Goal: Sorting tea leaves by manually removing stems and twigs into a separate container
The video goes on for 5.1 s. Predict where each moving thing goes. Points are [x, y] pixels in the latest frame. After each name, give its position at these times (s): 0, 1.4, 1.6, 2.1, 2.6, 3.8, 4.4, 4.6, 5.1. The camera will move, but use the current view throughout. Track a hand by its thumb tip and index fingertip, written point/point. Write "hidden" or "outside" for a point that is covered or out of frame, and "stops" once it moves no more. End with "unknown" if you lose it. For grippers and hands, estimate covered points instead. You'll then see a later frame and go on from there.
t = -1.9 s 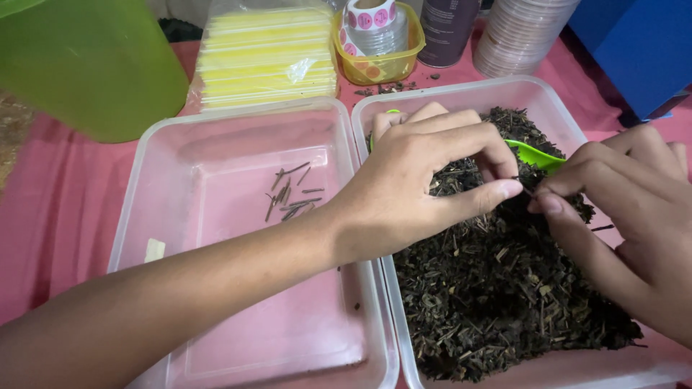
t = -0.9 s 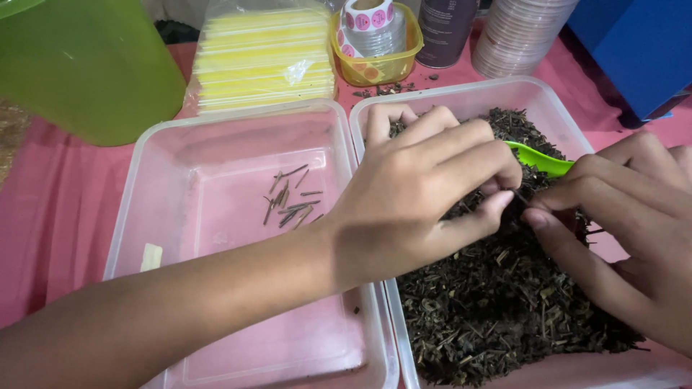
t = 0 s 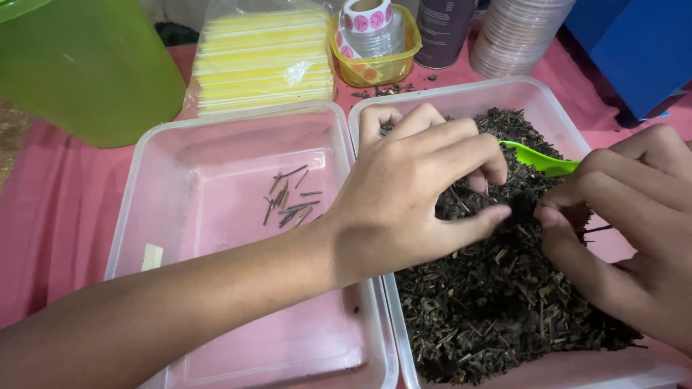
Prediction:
short dark tea stem: hidden [525, 191] [522, 192] [521, 186] [525, 184] [518, 192] [521, 198] [522, 200] [525, 205]
left hand: [512, 212]/[496, 188] [514, 201]/[500, 193] [515, 203]/[499, 194] [513, 193]/[505, 182] [514, 194]/[503, 190] [512, 204]/[501, 183] [525, 223]/[523, 211] [530, 236]/[519, 214] [525, 215]/[507, 201]
right hand: [540, 212]/[545, 223] [534, 206]/[534, 180] [534, 207]/[529, 188] [534, 199]/[535, 187] [543, 197]/[535, 176] [529, 209]/[530, 194] [526, 210]/[527, 202] [518, 220]/[524, 209] [530, 221]/[532, 204]

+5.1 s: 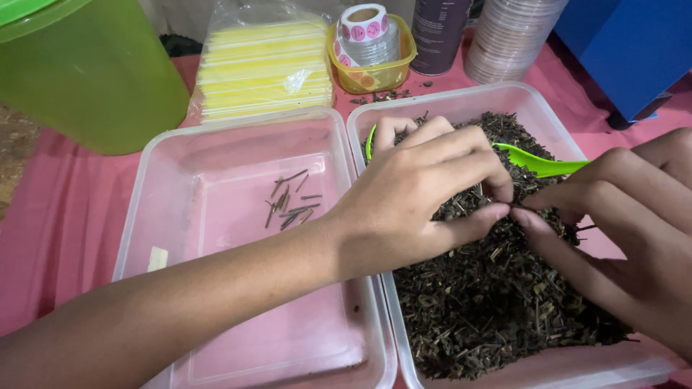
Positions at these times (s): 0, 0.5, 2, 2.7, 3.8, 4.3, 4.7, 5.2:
short dark tea stem: [516, 205] [511, 208] [304, 193] stops
left hand: [512, 213]/[497, 201] [500, 210]/[493, 202] [258, 210]/[272, 209] [489, 188]/[492, 170] [461, 161]/[481, 139] [471, 173]/[487, 142] [489, 207]/[484, 191] [494, 210]/[487, 200]
right hand: [521, 220]/[522, 204] [517, 220]/[527, 212] [316, 154]/[314, 153] [546, 135]/[571, 116] [508, 295]/[528, 288] [533, 217]/[526, 225] [505, 230]/[503, 199] [505, 223]/[510, 209]

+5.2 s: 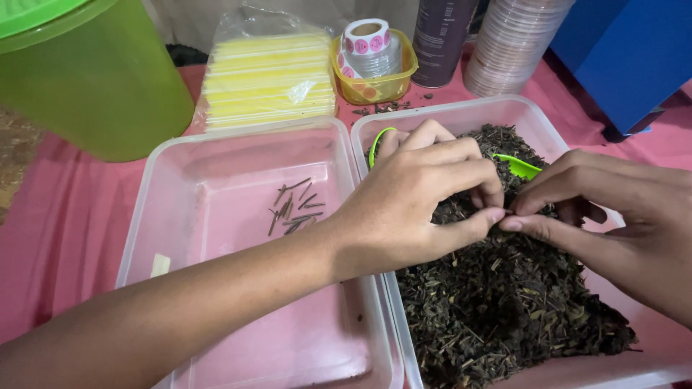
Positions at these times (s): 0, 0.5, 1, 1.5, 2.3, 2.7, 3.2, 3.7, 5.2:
thin brown tea twig: [507, 213] [508, 194] [508, 190] [510, 189] [504, 199] [501, 203] [510, 204] [512, 207] [506, 198]
left hand: [498, 216]/[491, 206] [496, 202]/[488, 196] [494, 200]/[486, 195] [496, 201]/[492, 194] [508, 225]/[507, 201] [504, 220]/[494, 195] [501, 210]/[494, 197] [503, 213]/[505, 205] [495, 198]/[488, 196]
right hand: [508, 229]/[513, 216] [519, 202]/[514, 193] [522, 202]/[523, 183] [524, 194]/[522, 186] [513, 210]/[512, 198] [510, 220]/[517, 206] [519, 220]/[522, 205] [513, 220]/[513, 193] [512, 215]/[516, 197]

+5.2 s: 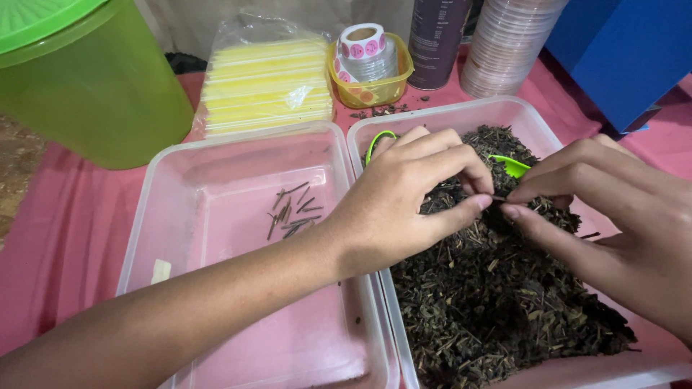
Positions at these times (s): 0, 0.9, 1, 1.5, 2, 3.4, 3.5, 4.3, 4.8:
left hand: [489, 200]/[482, 198] [488, 204]/[482, 193] [489, 203]/[483, 193] [492, 202]/[480, 195] [495, 223]/[479, 210] [481, 212]/[470, 206] [481, 214]/[471, 207] [489, 218]/[476, 203] [494, 210]/[489, 197]
right hand: [507, 216]/[510, 198] [509, 212]/[509, 200] [509, 212]/[510, 200] [511, 216]/[512, 191] [508, 228]/[512, 226] [530, 179]/[517, 175] [529, 178]/[521, 175] [510, 204]/[513, 195] [519, 203]/[522, 193]

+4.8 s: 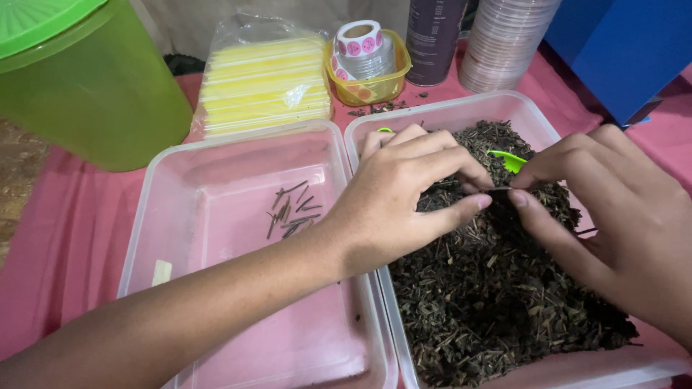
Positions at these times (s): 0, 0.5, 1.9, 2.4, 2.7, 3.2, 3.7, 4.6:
thin brown tea twig: [497, 189] [495, 195] [497, 203] [494, 217] [497, 215] [503, 211] [502, 215] hidden
left hand: [489, 204]/[484, 191] [493, 205]/[485, 197] [490, 211]/[484, 203] [493, 226]/[493, 215] [499, 218]/[502, 190] [499, 218]/[492, 210] [503, 224]/[496, 210] [506, 233]/[506, 227]
right hand: [515, 196]/[518, 186] [507, 206]/[509, 192] [502, 216]/[509, 206] [504, 232]/[502, 211] [517, 221]/[519, 206] [507, 225]/[509, 209] [510, 228]/[504, 205] [500, 230]/[498, 212]

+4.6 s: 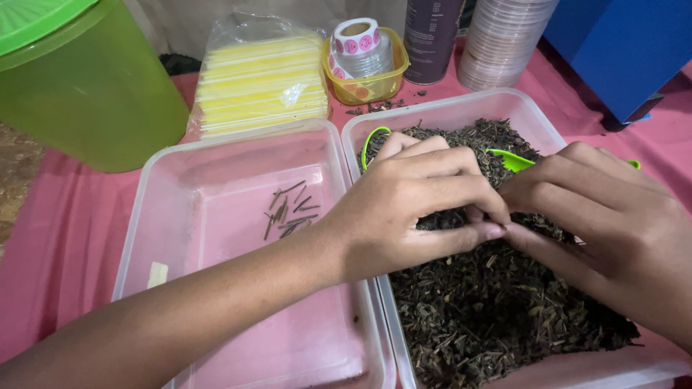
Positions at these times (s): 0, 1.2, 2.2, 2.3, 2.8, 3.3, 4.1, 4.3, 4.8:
left hand: [504, 234]/[503, 228] [505, 234]/[513, 227] [494, 214]/[491, 202] [497, 215]/[489, 202] [484, 209]/[480, 190] [289, 216]/[289, 206] [293, 204]/[297, 201] [397, 217]/[406, 225] [507, 176]/[507, 178]
right hand: [498, 231]/[496, 213] [499, 228]/[502, 211] [504, 234]/[503, 211] [506, 227]/[513, 209] [503, 222]/[506, 211] [314, 192]/[315, 189] [401, 136]/[409, 113] [534, 136]/[540, 107] [557, 166]/[564, 145]

